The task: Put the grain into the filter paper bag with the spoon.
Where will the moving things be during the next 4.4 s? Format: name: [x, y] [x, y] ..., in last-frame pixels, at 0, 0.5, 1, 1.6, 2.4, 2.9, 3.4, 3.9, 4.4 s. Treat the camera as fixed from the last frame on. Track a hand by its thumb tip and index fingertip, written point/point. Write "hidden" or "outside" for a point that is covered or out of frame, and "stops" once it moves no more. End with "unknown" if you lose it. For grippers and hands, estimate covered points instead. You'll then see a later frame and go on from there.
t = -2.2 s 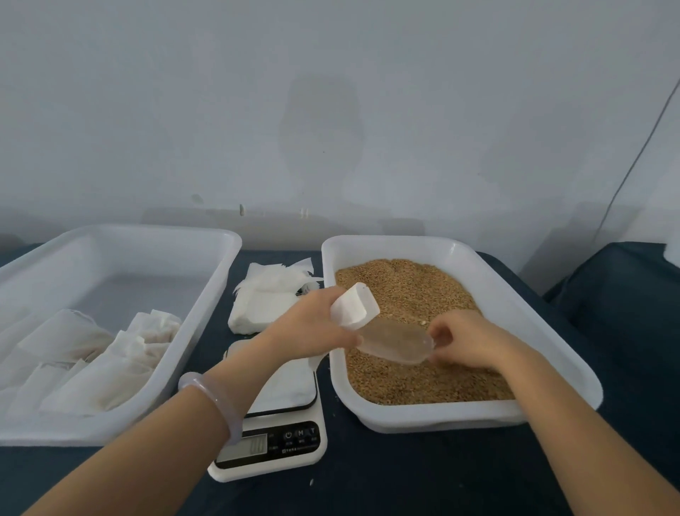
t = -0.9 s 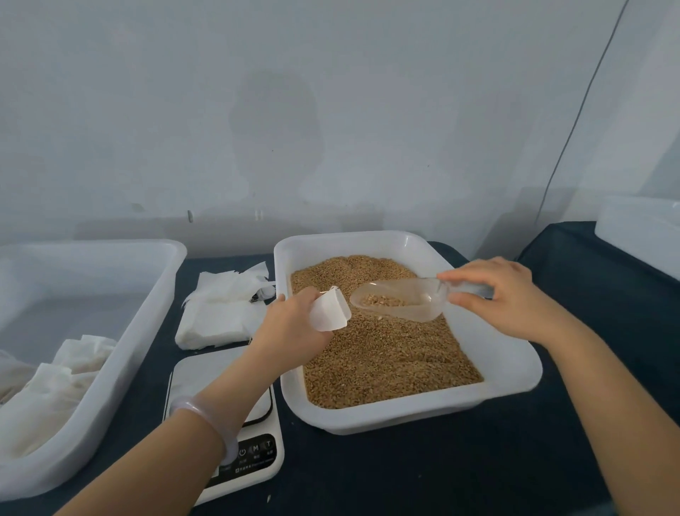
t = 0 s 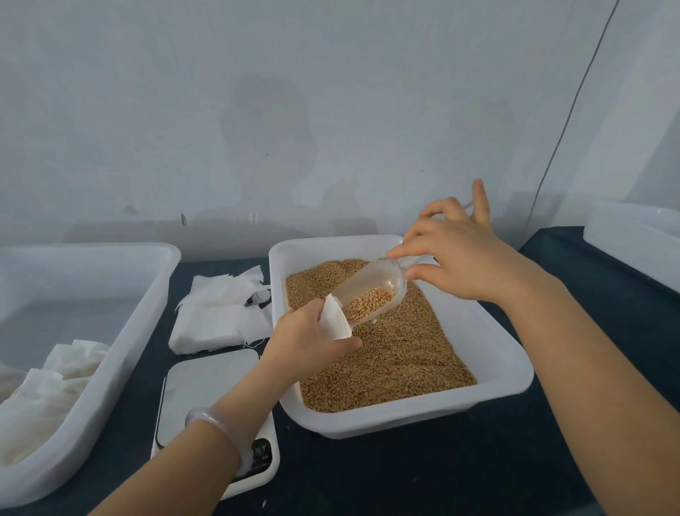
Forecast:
clear plastic scoop: [391, 277] [386, 288] [389, 280] [391, 276] [389, 348] [410, 311] [391, 267] [388, 259] [376, 349]
white filter paper bag: [330, 325] [329, 327] [331, 328] [328, 326] [318, 318] [322, 321] [325, 322] [319, 320] [313, 318]
left hand: [361, 336]/[333, 323] [361, 336]/[331, 315] [363, 339]/[334, 326] [358, 331]/[334, 315] [350, 325]/[326, 312] [340, 333]/[329, 319] [350, 333]/[335, 312] [340, 328]/[329, 311] [336, 324]/[322, 314]
right hand: [399, 264]/[381, 245] [392, 277]/[373, 258] [397, 271]/[378, 252] [409, 264]/[390, 245] [391, 343]/[372, 327] [429, 306]/[416, 287] [406, 254]/[386, 236] [413, 250]/[397, 234] [382, 344]/[364, 327]

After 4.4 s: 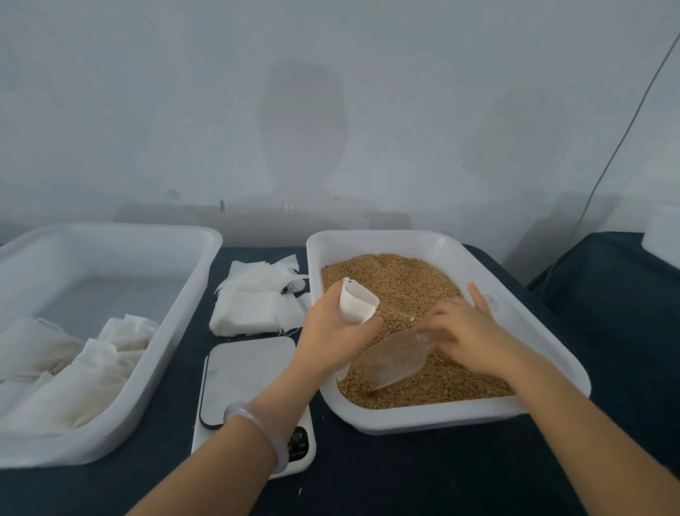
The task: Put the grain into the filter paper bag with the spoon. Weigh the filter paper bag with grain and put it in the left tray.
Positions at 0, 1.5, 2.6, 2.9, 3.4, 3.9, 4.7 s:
clear plastic scoop: [415, 347] [437, 258] [415, 350] stops
white filter paper bag: [355, 311] [359, 315] [304, 312] [290, 307] [263, 324] [249, 348] [249, 362]
left hand: [378, 319]/[365, 308] [383, 325]/[375, 305] [331, 278]/[334, 295] [307, 269]/[312, 285] [268, 317]/[260, 322] [235, 347]/[226, 357] [220, 353]/[221, 364]
right hand: [421, 343]/[403, 324] [459, 254]/[440, 233] [327, 320]/[335, 312] [274, 334]/[296, 319] [272, 314]/[277, 324] [262, 348]/[277, 349] [267, 351]/[274, 361]

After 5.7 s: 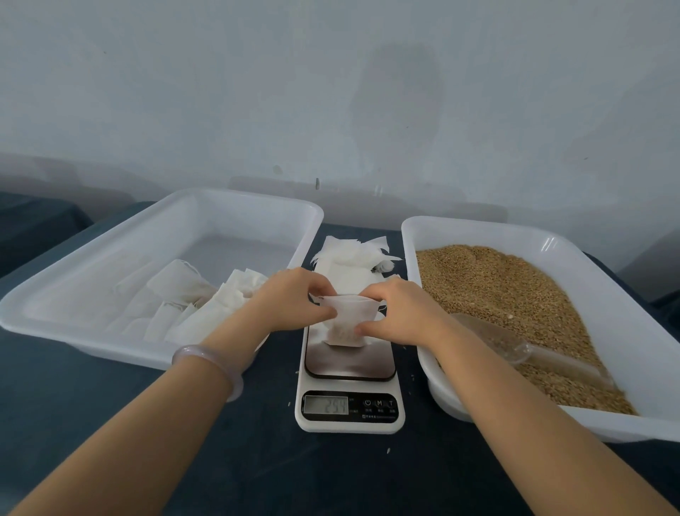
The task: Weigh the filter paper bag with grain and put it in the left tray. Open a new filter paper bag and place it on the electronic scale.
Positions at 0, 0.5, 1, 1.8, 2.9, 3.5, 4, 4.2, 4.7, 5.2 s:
white filter paper bag: [347, 320] [347, 320] [346, 321] [342, 310] [194, 280] [193, 287] stops
left hand: [333, 307]/[338, 303] [333, 310]/[343, 303] [343, 313]/[339, 306] [345, 311]/[340, 312] [191, 287]/[198, 294] [169, 293]/[177, 286] [320, 256]/[328, 247] [334, 280]/[336, 277] [347, 284]/[347, 281] [338, 284]/[334, 283]
right hand: [354, 328]/[353, 311] [353, 328]/[353, 310] [353, 326]/[356, 312] [351, 307]/[349, 311] [198, 292]/[193, 291] [211, 302]/[199, 294] [342, 271]/[341, 277] [365, 281]/[368, 290] [363, 287]/[366, 286] [360, 282]/[363, 280]

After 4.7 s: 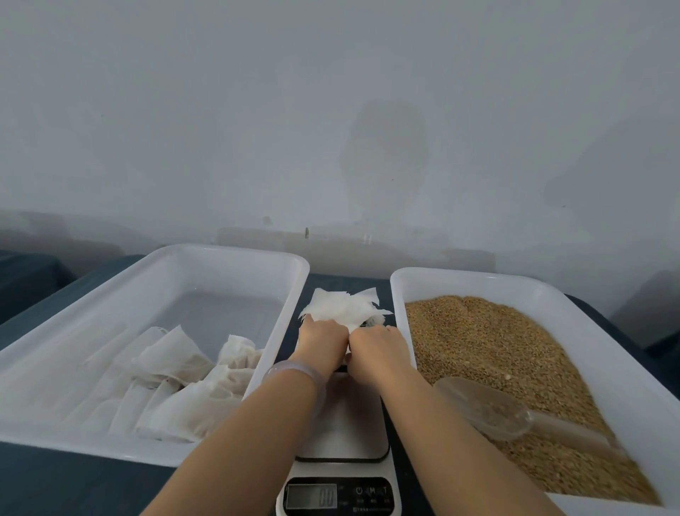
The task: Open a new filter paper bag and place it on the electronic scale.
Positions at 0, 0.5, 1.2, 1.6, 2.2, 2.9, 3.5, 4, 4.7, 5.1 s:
white filter paper bag: hidden hidden [344, 332] [341, 332] [340, 324] [338, 319] [339, 343] [342, 380] [350, 382] [377, 376]
left hand: [336, 342]/[336, 338] [327, 343]/[323, 341] [330, 315]/[325, 328] [333, 321]/[315, 334] [334, 317]/[319, 330] [337, 313]/[314, 320] [346, 339]/[326, 347] [366, 408]/[373, 389] [369, 415]/[382, 395] [408, 420]/[413, 365]
right hand: [352, 348]/[355, 345] [349, 342]/[352, 340] [358, 314]/[353, 314] [349, 316]/[346, 304] [347, 311]/[352, 290] [346, 304]/[358, 314] [357, 320]/[372, 337] [366, 349]/[380, 366] [430, 343]/[427, 347] [554, 444]/[532, 421]

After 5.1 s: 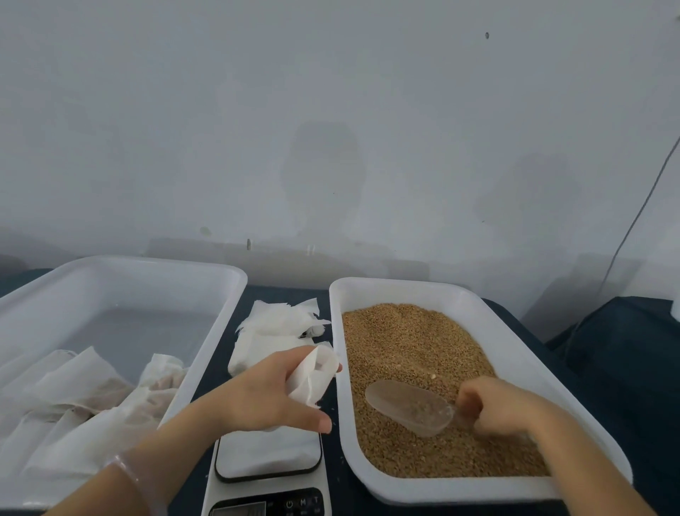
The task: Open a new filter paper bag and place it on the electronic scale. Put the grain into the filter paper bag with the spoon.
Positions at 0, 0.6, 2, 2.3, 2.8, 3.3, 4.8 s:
clear plastic scoop: [437, 414] [436, 383] [432, 379] [456, 378] [485, 338] [487, 361] [506, 324]
white filter paper bag: [306, 383] [307, 368] [333, 357] [362, 355] [376, 358] [384, 371] [400, 385]
left hand: [333, 424]/[342, 370] [336, 363]/[326, 353] [360, 364]/[341, 346] [391, 366]/[373, 341] [400, 369]/[381, 345] [412, 390]/[393, 360] [430, 386]/[409, 365]
right hand: [472, 434]/[453, 415] [455, 369]/[439, 360] [454, 384]/[442, 363] [481, 391]/[468, 363] [519, 355]/[506, 329] [519, 361]/[503, 337] [534, 315]/[523, 296]

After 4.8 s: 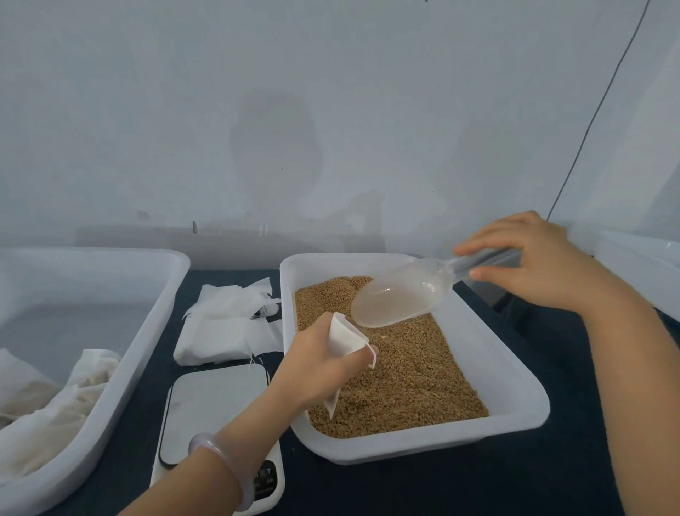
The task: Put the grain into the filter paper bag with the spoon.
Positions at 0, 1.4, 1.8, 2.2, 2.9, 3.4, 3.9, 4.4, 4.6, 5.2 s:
clear plastic scoop: [435, 282] [417, 297] [411, 293] [409, 290] [381, 335] [413, 299] [410, 288] [419, 279] [404, 324] [375, 349]
white filter paper bag: [343, 351] [336, 348] [345, 355] [345, 354] [333, 347] [343, 353] [343, 351] [343, 352] [337, 351] [304, 332]
left hand: [370, 349]/[352, 331] [362, 339]/[343, 327] [373, 353]/[347, 335] [374, 349]/[346, 332] [356, 341]/[341, 334] [359, 351]/[341, 342] [361, 347]/[344, 331] [359, 345]/[338, 338] [349, 337]/[336, 345] [306, 288]/[316, 303]
right hand: [463, 272]/[451, 254] [451, 294]/[438, 275] [437, 278]/[421, 260] [434, 275]/[416, 258] [396, 327]/[385, 311] [444, 298]/[434, 279] [441, 275]/[424, 260] [451, 271]/[437, 254] [420, 318]/[411, 301] [395, 342]/[382, 328]

